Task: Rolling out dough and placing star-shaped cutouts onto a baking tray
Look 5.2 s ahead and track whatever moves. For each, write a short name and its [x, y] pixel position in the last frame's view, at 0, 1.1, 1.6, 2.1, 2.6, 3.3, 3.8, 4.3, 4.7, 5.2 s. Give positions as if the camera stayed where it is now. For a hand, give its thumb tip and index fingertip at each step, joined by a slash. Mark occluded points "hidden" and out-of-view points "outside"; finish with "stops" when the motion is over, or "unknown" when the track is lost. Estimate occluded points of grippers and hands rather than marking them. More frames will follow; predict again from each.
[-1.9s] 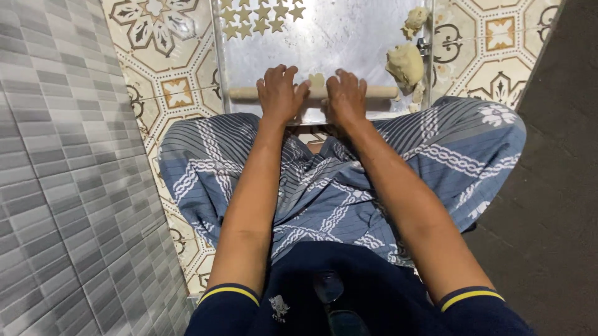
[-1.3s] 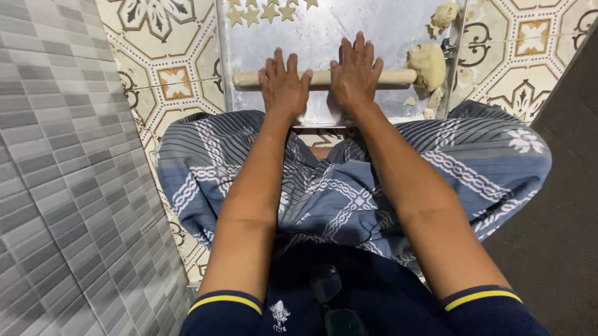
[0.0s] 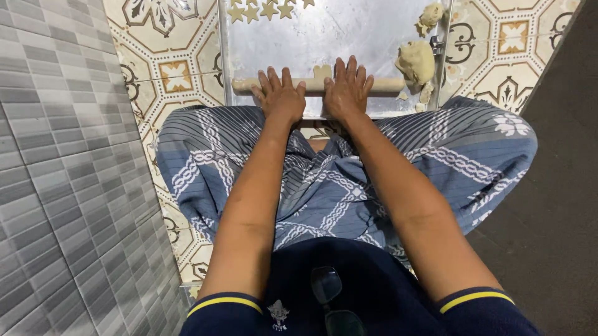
wooden rolling pin: [319, 85] [319, 73] [319, 96] [326, 104] [327, 105] [323, 113] [320, 94] [317, 80] [315, 65] [319, 51]
left hand: [301, 84]/[282, 69] [301, 58]/[282, 40] [307, 98]/[286, 74] [310, 96]/[301, 85] [309, 92]/[302, 83] [314, 117]/[306, 105] [311, 103]/[303, 91] [310, 65]/[298, 61] [301, 43]/[293, 34] [297, 22]/[294, 7]
right hand: [329, 80]/[342, 60] [330, 55]/[343, 31] [327, 92]/[337, 63] [324, 91]/[329, 80] [329, 86]/[326, 80] [329, 116]/[334, 107] [332, 99]/[335, 86] [338, 59]/[342, 46] [338, 29]/[342, 16] [344, 2]/outside

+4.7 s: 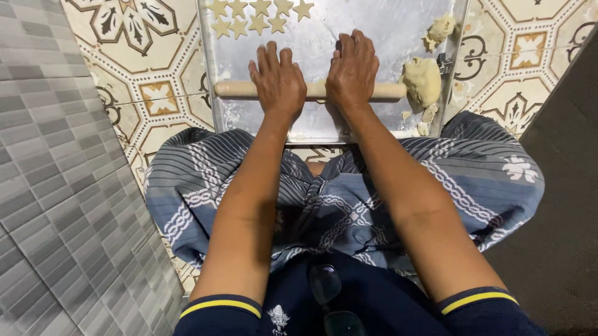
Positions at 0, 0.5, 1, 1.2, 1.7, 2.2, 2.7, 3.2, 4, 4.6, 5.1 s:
wooden rolling pin: [311, 91] [315, 76] [314, 105] [313, 113] [314, 107] [316, 80] [317, 74] [318, 101] [317, 117] [314, 124] [313, 125]
small flat piece of dough: [320, 91] [320, 91] [320, 91] [320, 91] [320, 91] [320, 91] [320, 91] [320, 91] [323, 113] [322, 124] [331, 95]
left hand: [295, 67]/[286, 56] [291, 42]/[286, 27] [294, 88]/[280, 69] [296, 99]/[280, 82] [296, 90]/[279, 75] [292, 44]/[278, 19] [290, 32]/[280, 1] [295, 85]/[285, 67] [306, 112]/[294, 102] [303, 117]/[294, 110] [303, 115]/[294, 109]
right hand: [337, 53]/[342, 38] [344, 22]/[345, 9] [346, 70]/[349, 55] [349, 89]/[349, 67] [348, 78]/[350, 59] [348, 31]/[347, 5] [347, 12]/outside [360, 61]/[361, 38] [332, 96]/[334, 95] [322, 121]/[325, 115] [339, 98]/[344, 92]

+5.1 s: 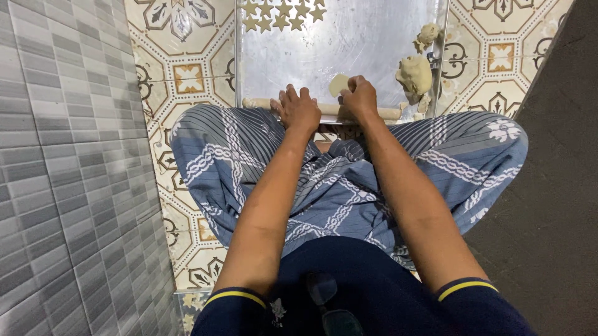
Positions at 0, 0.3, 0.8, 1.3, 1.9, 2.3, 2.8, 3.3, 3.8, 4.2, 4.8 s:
wooden rolling pin: [321, 109] [322, 110] [320, 107] [321, 93] [320, 78] [322, 64] [321, 72] [318, 86] stops
small flat piece of dough: [338, 85] [333, 84] [333, 84] [333, 84] [333, 84] [330, 68] [328, 85] stops
left hand: [313, 99]/[305, 94] [324, 113]/[309, 97] [312, 115]/[308, 99] [314, 99]/[304, 82] [319, 78]/[304, 53] [317, 50]/[305, 30] [316, 60]/[304, 41] [315, 82]/[300, 67] [315, 79]/[300, 65] stops
right hand: [344, 91]/[350, 86] [350, 95]/[348, 95] [353, 112]/[352, 105] [348, 88]/[348, 70] [345, 61]/[350, 43] [349, 38]/[353, 15] [350, 53]/[359, 32] [350, 71]/[364, 57] [337, 86]/[354, 60] [333, 85]/[337, 79] [337, 74]/[340, 76]

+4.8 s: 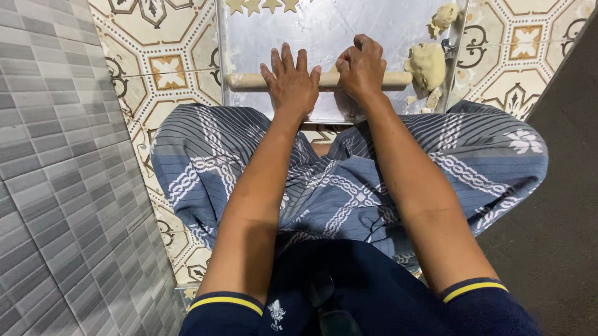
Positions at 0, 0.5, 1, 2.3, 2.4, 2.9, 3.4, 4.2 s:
wooden rolling pin: [320, 80] [315, 73] [318, 62] [321, 89] [323, 91] [320, 100] [320, 100] [326, 98]
left hand: [317, 68]/[300, 51] [334, 75]/[298, 45] [332, 82]/[299, 41] [323, 82]/[315, 76] [332, 76]/[328, 65] [321, 76]/[325, 57] [334, 78]/[329, 53] [322, 71]/[313, 61]
right hand: [341, 63]/[344, 65] [340, 45]/[345, 34] [345, 22]/[353, 11] [352, 105]/[354, 88] [353, 107]/[354, 92] [342, 86]/[352, 78] [348, 79]/[344, 62] [346, 97]/[346, 89]

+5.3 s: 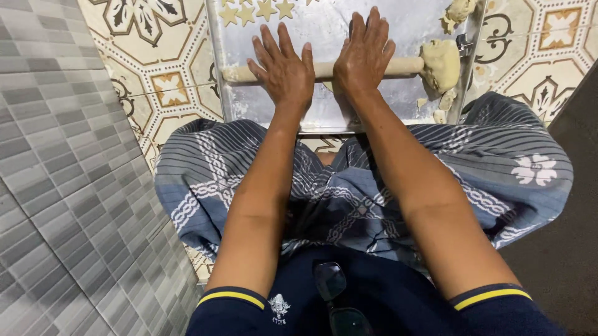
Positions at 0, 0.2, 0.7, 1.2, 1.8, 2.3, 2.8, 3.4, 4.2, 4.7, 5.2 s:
wooden rolling pin: [323, 70] [322, 59] [325, 50] [323, 72] [323, 78] [320, 63] [320, 43] [330, 64] [329, 118] [335, 112] [335, 113]
left hand: [307, 46]/[279, 25] [303, 31]/[274, 8] [303, 18]/outside [304, 59]/[283, 40] [305, 72]/[286, 54] [334, 77]/[299, 29] [333, 77]/[302, 30] [304, 79]/[301, 58] [323, 107]/[311, 100] [327, 98]/[314, 87] [327, 96]/[315, 87]
right hand: [348, 40]/[357, 15] [347, 24]/outside [352, 7]/outside [361, 41]/[372, 3] [357, 60]/[366, 30] [354, 32]/[366, 3] outside [363, 64]/[366, 54] [368, 81]/[365, 72] [472, 40]/[481, 32] [473, 36]/[476, 37]

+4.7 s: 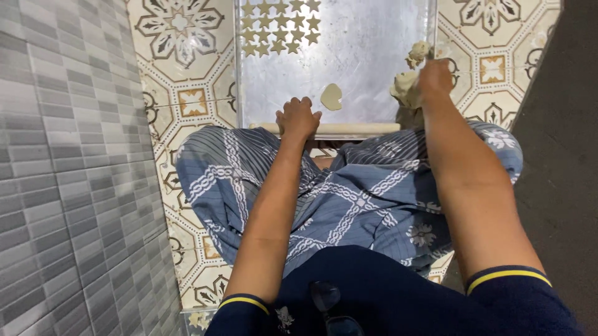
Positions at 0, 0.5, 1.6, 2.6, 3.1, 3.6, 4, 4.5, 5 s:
left hand: [319, 113]/[308, 105] [319, 110]/[309, 105] [318, 108]/[309, 103] [324, 92]/[323, 85] [320, 90]/[320, 91] [312, 98]/[315, 91] [316, 97]/[319, 85] [321, 101]/[322, 96] [316, 97]/[318, 90]
right hand: [428, 74]/[434, 69] [427, 67]/[430, 70] [422, 65]/[427, 67] [339, 86]/[337, 86] [333, 83]/[333, 85] [337, 94]/[334, 90] stops

